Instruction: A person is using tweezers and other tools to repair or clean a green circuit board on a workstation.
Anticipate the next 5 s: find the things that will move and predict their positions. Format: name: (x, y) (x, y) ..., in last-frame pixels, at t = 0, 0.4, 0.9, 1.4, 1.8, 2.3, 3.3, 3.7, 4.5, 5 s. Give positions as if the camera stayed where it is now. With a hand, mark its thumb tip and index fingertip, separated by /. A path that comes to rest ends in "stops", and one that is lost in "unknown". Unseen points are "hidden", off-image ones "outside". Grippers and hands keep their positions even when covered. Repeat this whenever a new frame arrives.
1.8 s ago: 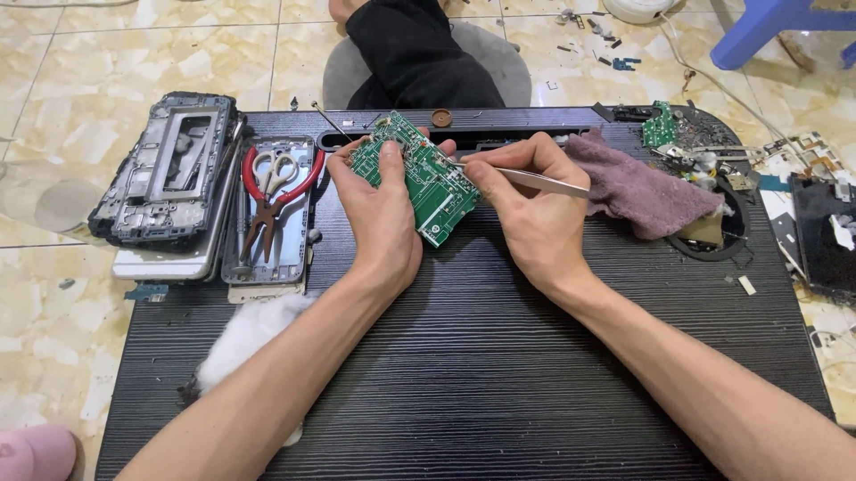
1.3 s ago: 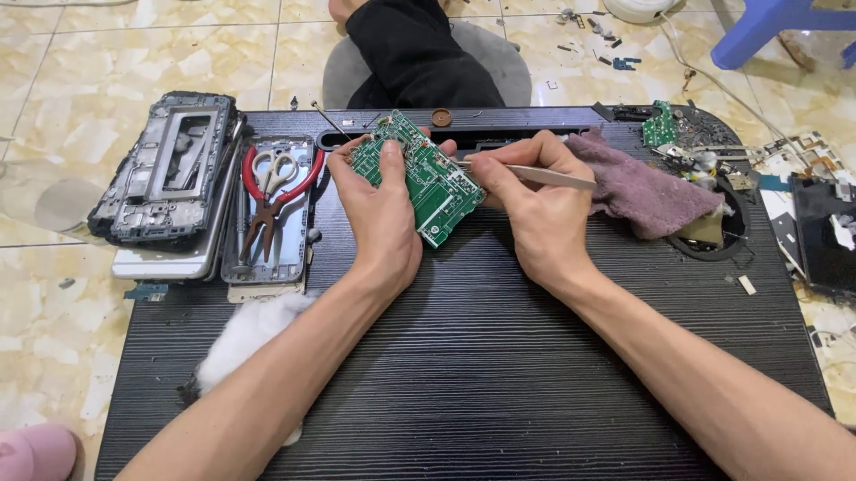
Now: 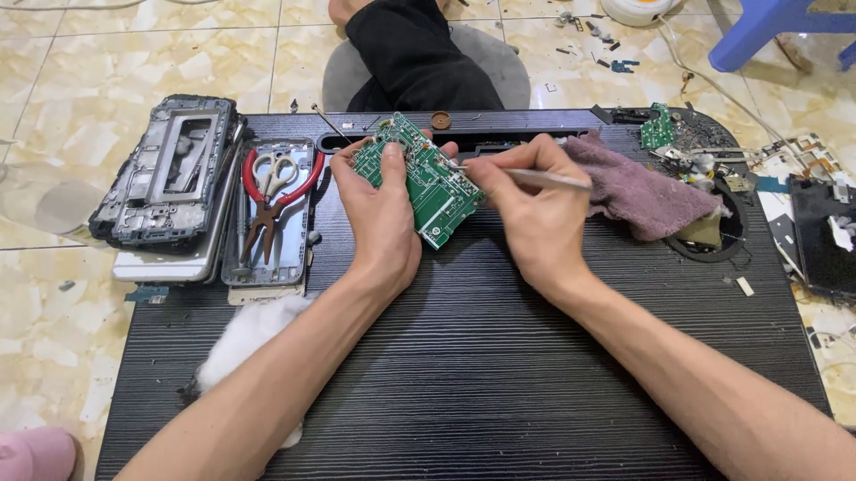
metal tweezers: (526, 175) (524, 183) (529, 164) (545, 154) (534, 149) (522, 169) (521, 170) (519, 168) (504, 183) (516, 176)
left hand: (393, 148)/(374, 139) (395, 147)/(376, 137) (394, 147)/(374, 136) (383, 153)/(363, 145) (370, 160)/(352, 151) (389, 142)/(379, 141) (390, 141)/(373, 128) (387, 142)/(380, 135) (375, 153)/(367, 148) (384, 147)/(377, 145)
right hand: (473, 161)/(493, 168) (464, 169)/(487, 178) (486, 149)/(508, 159) (484, 140)/(504, 149) (491, 143)/(504, 133) (462, 168)/(480, 151) (462, 161)/(482, 157) (468, 160)/(484, 164) (451, 169)/(465, 175) (456, 166)/(479, 172)

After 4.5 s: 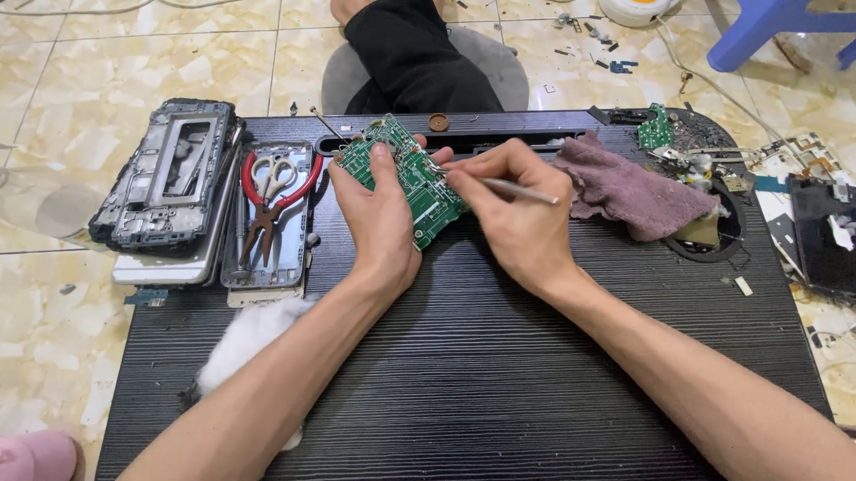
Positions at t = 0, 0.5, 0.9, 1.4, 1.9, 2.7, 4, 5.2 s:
metal tweezers: (500, 184) (512, 177) (473, 238) (489, 209) (504, 183) (495, 193) (462, 225) (500, 195)
left hand: (372, 155)/(365, 151) (381, 149)/(374, 147) (380, 152)/(361, 146) (374, 154)/(368, 151) (380, 149)/(374, 147) (382, 145)/(376, 142) (370, 162)/(360, 155) (410, 173)/(373, 157)
right hand: (447, 170)/(462, 176) (453, 168)/(475, 173) (442, 202)/(442, 218) (443, 187)/(452, 194) (450, 171)/(467, 174) (448, 176)/(476, 179) (435, 187)/(446, 204) (451, 168)/(464, 188)

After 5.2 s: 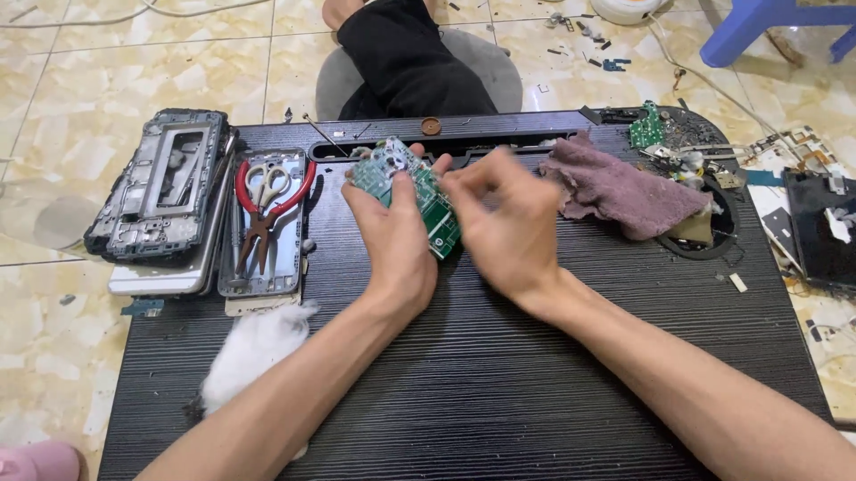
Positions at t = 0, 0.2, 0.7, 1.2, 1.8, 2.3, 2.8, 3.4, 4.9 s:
metal tweezers: (492, 199) (514, 161) (457, 220) (516, 161) (514, 155) (488, 194) (504, 183) (548, 148) (513, 166)
left hand: (403, 178)/(366, 163) (392, 161)/(385, 146) (410, 176)/(379, 156) (402, 151)/(396, 135) (404, 159)/(393, 139) (403, 168)/(384, 146) (409, 161)/(391, 139) (405, 162)/(382, 137) (403, 154)/(379, 127)
right hand: (443, 173)/(457, 193) (460, 158)/(487, 166) (437, 192)/(445, 211) (466, 151)/(493, 165) (467, 149)/(493, 154) (439, 171)/(455, 185) (450, 168)/(475, 176) (510, 135)/(528, 140) (453, 180)/(469, 164)

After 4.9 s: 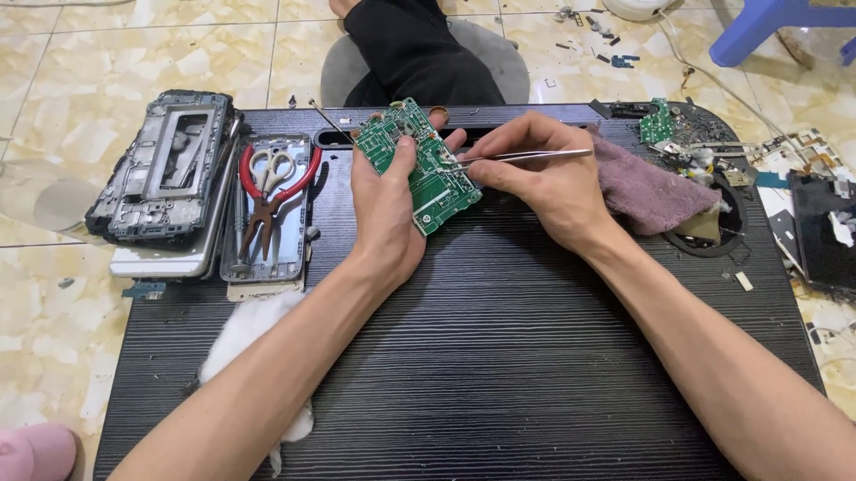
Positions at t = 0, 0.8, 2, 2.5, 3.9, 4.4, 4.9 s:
metal tweezers: (524, 156) (540, 145) (526, 155) (522, 167) (513, 177) (523, 152) (527, 143)
left hand: (412, 142)/(388, 114) (407, 142)/(389, 118) (416, 142)/(409, 122) (418, 143)/(411, 125) (413, 142)/(404, 121) (414, 140)/(405, 117) (416, 138)/(411, 118)
right hand: (462, 169)/(479, 153) (484, 143)/(497, 140) (469, 154)/(490, 149) (461, 166)/(480, 160) (458, 159)/(482, 164) (459, 146)/(480, 152) (487, 132)/(501, 138)

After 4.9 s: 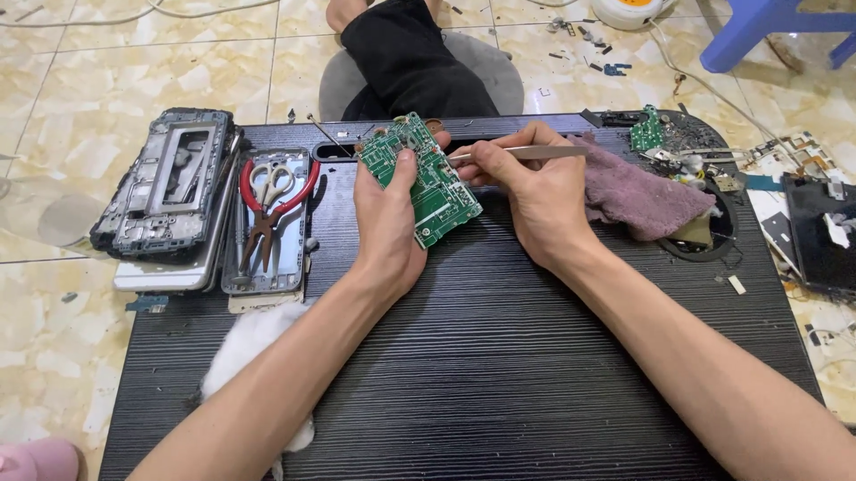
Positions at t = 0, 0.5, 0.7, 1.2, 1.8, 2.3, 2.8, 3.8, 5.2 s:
metal tweezers: (518, 154) (517, 155) (516, 159) (498, 187) (496, 187) (520, 153) (504, 187) (516, 166) (516, 164)
left hand: (410, 150)/(405, 131) (409, 152)/(402, 129) (409, 151)/(402, 129) (410, 149)/(403, 128) (405, 151)/(394, 129) (409, 151)/(402, 130) (405, 150)/(398, 130) (385, 136)/(403, 120) (388, 124)/(452, 132)
right hand: (478, 144)/(493, 148) (481, 145)/(494, 147) (466, 150)/(485, 151) (443, 166)/(463, 172) (442, 167)/(462, 179) (479, 144)/(497, 153) (447, 168)/(466, 180) (458, 171)/(484, 161) (460, 187)/(469, 167)

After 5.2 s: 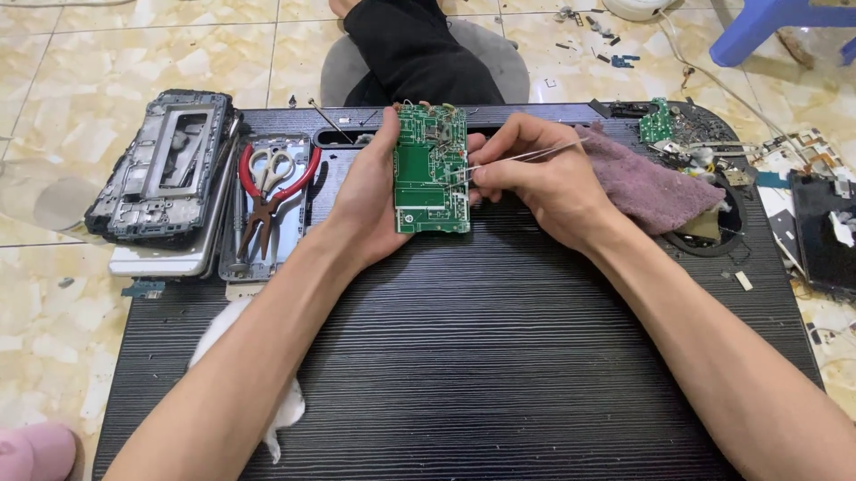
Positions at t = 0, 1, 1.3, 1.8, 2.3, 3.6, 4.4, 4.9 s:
green circuit board: (431, 168) (433, 171) (428, 171) (433, 169) (431, 169) (433, 169) (430, 165) (407, 152)
metal tweezers: (526, 155) (522, 150) (518, 166) (517, 150) (513, 167) (509, 172) (518, 159) (488, 190)
left hand: (393, 111)/(458, 122) (391, 118)/(457, 128) (394, 110)/(459, 125) (395, 113)/(452, 126) (393, 112)/(457, 122) (384, 121)/(458, 125) (383, 113)/(449, 114) (351, 108)/(403, 95)
right hand: (466, 178)/(476, 157) (458, 170)/(473, 156) (459, 185)/(474, 164) (464, 149)/(481, 157) (453, 181)/(471, 161) (444, 182)/(472, 170) (455, 166)/(477, 156) (527, 164)/(460, 176)

